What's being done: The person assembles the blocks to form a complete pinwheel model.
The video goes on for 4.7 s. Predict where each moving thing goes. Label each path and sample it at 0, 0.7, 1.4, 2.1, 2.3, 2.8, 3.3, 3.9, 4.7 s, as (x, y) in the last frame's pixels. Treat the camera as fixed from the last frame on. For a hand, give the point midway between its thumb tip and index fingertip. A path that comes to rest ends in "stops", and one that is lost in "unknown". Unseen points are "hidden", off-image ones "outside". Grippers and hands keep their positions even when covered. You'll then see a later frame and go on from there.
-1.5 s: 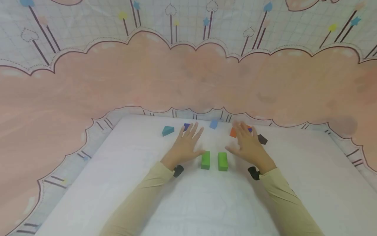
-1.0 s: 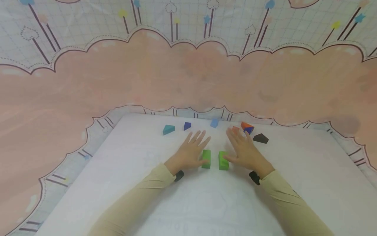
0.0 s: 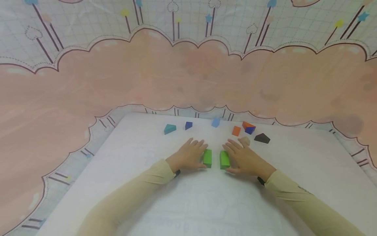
green rectangular block: (207, 158) (208, 158) (209, 162) (212, 163) stops
green rectangular block: (224, 160) (225, 160) (223, 156) (221, 151) (220, 151) (220, 149) (218, 148) (218, 149) (215, 148)
left hand: (204, 156) (203, 157) (204, 161) (207, 162) stops
right hand: (220, 158) (222, 160) (220, 156) (218, 151) (218, 151) (217, 150) (215, 149) stops

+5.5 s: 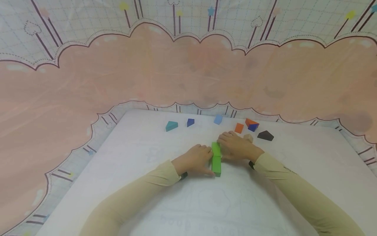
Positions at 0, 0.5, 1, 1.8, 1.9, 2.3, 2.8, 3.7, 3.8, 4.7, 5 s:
right hand: (214, 151) (215, 152) (215, 152) (215, 152) (215, 152) (215, 152) (216, 152) (245, 138) (246, 138) (243, 142) (243, 142)

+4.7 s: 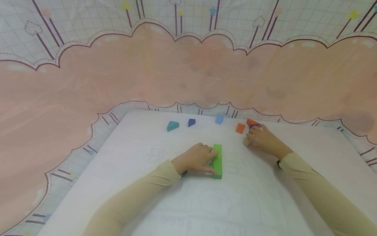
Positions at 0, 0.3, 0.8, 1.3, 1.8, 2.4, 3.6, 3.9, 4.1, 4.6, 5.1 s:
natural wood triangular block: (246, 141) (246, 142) (244, 142) (235, 143) (226, 143) (219, 142) (217, 141) stops
right hand: (245, 143) (244, 142) (242, 143) (232, 143) (224, 143) (218, 144) (213, 141) stops

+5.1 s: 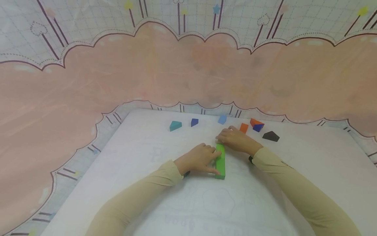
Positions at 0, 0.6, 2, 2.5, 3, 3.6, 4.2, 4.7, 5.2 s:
dark brown trapezoid block: (271, 136) (271, 136) (271, 136) (271, 136) (271, 136) (270, 136) (261, 138) (248, 141) (243, 140)
right hand: (215, 143) (215, 143) (217, 139) (235, 135) (260, 133) (266, 136) (258, 138) (244, 139) (242, 138)

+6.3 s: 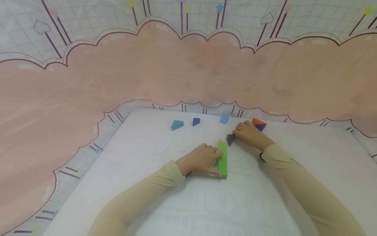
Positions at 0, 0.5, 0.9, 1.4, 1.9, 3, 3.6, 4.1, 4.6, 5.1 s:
right hand: (231, 136) (229, 137) (226, 138) (228, 139) (227, 137) (225, 142) (223, 142) (220, 141) stops

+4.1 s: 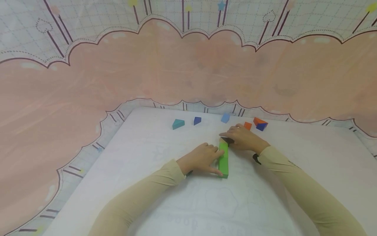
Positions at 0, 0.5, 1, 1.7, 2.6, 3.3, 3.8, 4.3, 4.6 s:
dark blue triangular block: (262, 127) (262, 127) (262, 127) (262, 127) hidden (261, 126) (260, 129) (255, 132) (254, 134)
right hand: (221, 140) (221, 141) (221, 141) (221, 142) (239, 130) (259, 126) (258, 129) (252, 131) (252, 133)

